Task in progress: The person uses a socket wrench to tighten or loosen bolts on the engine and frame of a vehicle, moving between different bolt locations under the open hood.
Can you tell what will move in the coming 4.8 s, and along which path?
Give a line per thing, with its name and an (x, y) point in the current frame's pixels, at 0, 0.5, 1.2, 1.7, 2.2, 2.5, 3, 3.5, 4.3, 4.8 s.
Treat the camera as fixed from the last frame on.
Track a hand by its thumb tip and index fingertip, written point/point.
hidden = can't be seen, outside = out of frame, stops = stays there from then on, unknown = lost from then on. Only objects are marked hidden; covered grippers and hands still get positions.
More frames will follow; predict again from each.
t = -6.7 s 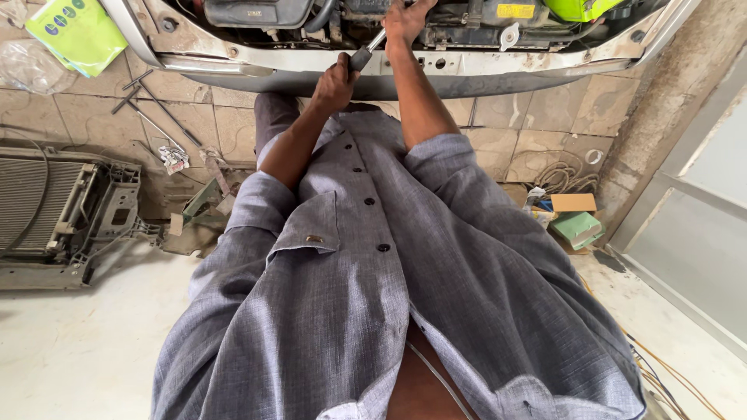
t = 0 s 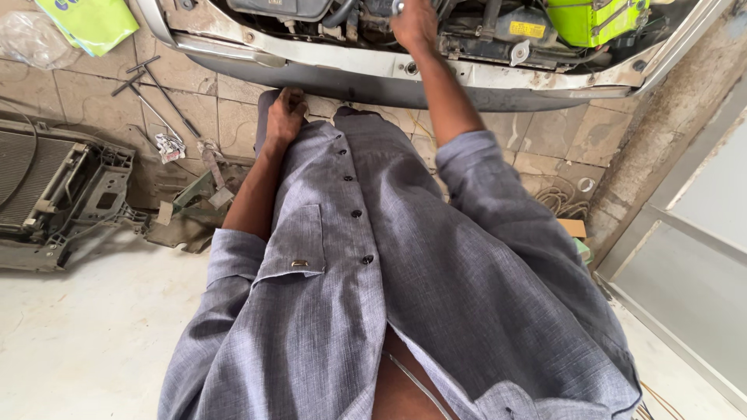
chrome ratchet socket wrench with black grip: (398, 6) (392, 39) (385, 85) (317, 84) (370, 67) (356, 80) (322, 71) (316, 60) (319, 64) (334, 79)
left hand: (305, 103)/(300, 92) (307, 102)/(302, 92) (305, 91)/(294, 65) (310, 85)/(307, 74) (332, 66)/(319, 57) (326, 80)/(323, 82) (297, 68)/(293, 71) (288, 55)/(279, 53) (297, 62)/(284, 63) (344, 86)/(301, 69)

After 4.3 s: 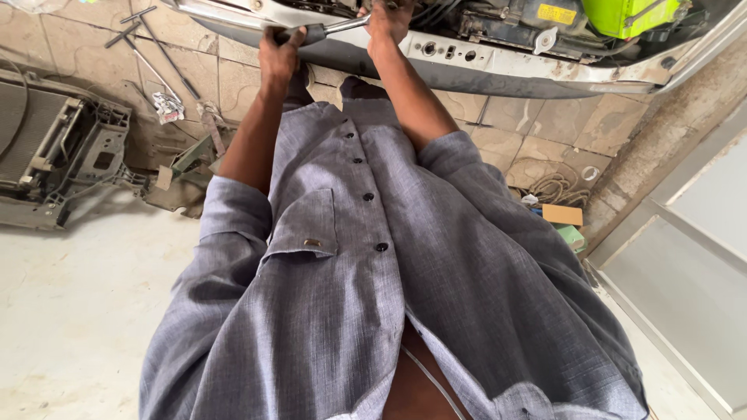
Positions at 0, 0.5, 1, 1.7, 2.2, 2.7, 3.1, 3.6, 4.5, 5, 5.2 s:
chrome ratchet socket wrench with black grip: (327, 30) (343, 48) (379, 58) outside (342, 35) (369, 47) outside (327, 21) outside outside (336, 36)
left hand: (303, 26)/(287, 25) (354, 58)/(308, 35) (397, 80)/(381, 86) (307, 3)/outside (342, 55)/(314, 44) (373, 75)/(363, 81) (312, 5)/(294, 5) (290, 5)/(278, 11) outside unknown

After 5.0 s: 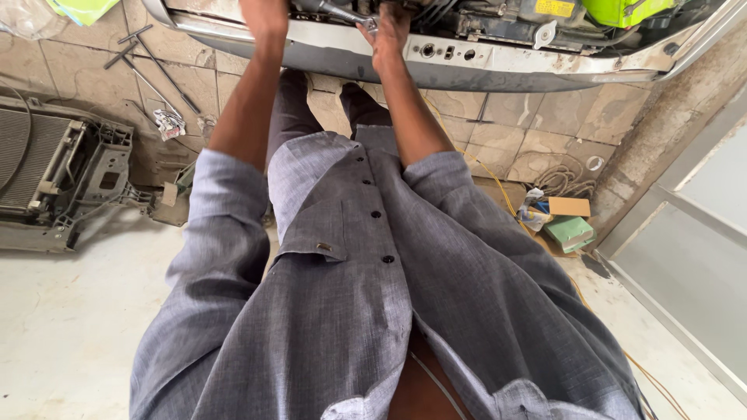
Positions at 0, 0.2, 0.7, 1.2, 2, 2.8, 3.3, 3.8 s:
chrome ratchet socket wrench with black grip: (328, 8) (339, 47) (386, 69) (398, 76) (397, 71) (398, 52) (391, 37) (384, 61)

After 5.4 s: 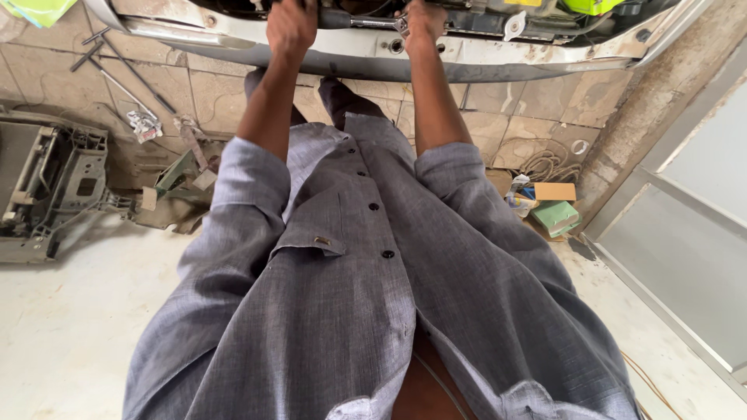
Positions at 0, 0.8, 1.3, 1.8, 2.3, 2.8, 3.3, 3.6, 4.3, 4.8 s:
chrome ratchet socket wrench with black grip: (355, 21) (374, 54) outside (368, 36) (365, 33) outside (362, 2) (355, 14) (363, 56) (343, 32)
left hand: outside (341, 47)/(352, 74) outside/(335, 11) (337, 29)/(339, 61) (329, 17)/(320, 39) (314, 7)/outside outside outside (322, 49)/(334, 83) (293, 3)/outside
right hand: outside outside outside outside outside outside outside/(409, 2) (405, 1)/(405, 7) (402, 7)/(407, 8) outside

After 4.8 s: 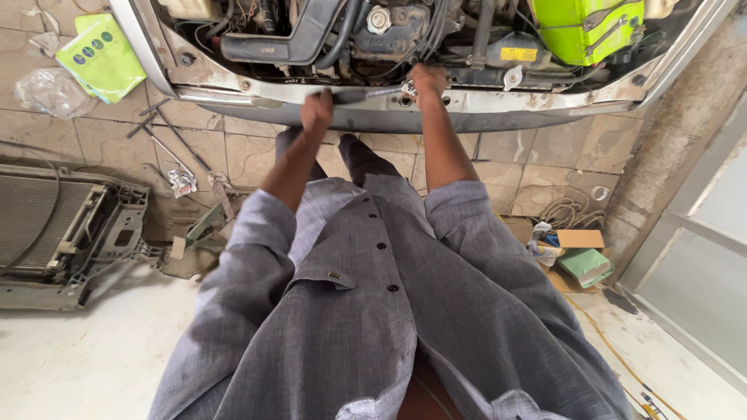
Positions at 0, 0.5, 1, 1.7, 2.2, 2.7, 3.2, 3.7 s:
chrome ratchet socket wrench with black grip: (368, 94) (396, 50) (369, 87) (369, 94) (381, 54) (380, 104) (373, 87) (381, 67)
left hand: (327, 73)/(325, 69) outside (323, 70)/(325, 79) (333, 75)/(335, 92) unknown
right hand: (412, 65)/(419, 65) (431, 54)/(422, 57) (414, 62)/(417, 63) (414, 61)/(419, 66) (417, 61)/(409, 65) (418, 63)/(424, 66) (412, 67)/(415, 70) (405, 74)/(399, 81)

